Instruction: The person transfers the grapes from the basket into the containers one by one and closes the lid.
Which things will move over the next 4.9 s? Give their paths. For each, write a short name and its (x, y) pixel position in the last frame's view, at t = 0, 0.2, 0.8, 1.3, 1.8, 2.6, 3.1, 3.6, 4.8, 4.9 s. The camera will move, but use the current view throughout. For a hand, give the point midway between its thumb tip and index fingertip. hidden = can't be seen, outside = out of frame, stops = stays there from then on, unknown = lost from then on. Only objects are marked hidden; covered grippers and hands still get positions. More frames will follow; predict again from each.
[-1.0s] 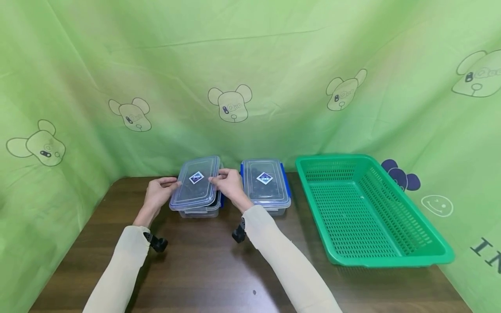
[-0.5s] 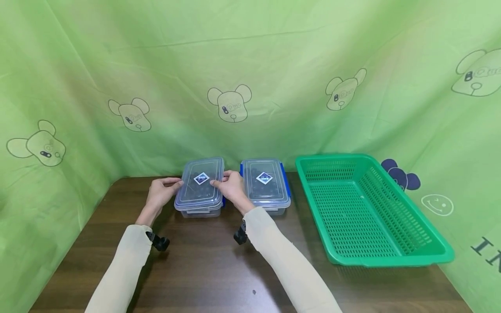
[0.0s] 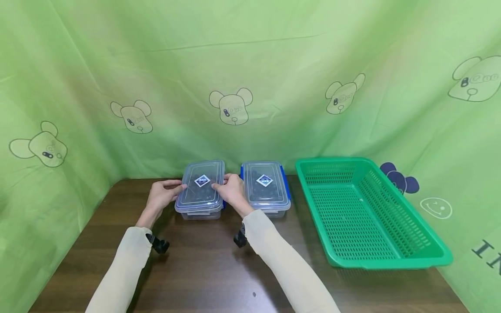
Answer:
right hand: (231, 181) (232, 183) (230, 186) (231, 185) (231, 185) (231, 185) (230, 186) (234, 188) (228, 192) (228, 192)

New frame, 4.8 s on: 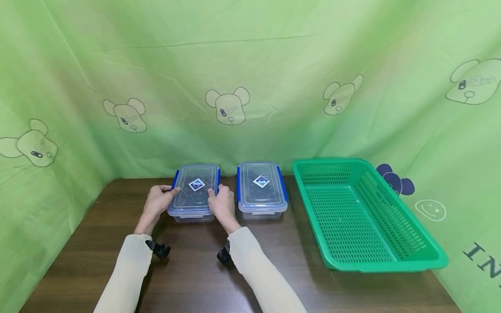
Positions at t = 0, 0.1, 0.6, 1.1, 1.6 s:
left hand: (190, 189) (190, 189) (190, 189) (190, 188) (175, 158)
right hand: (224, 193) (224, 192) (226, 190) (226, 188) (240, 131)

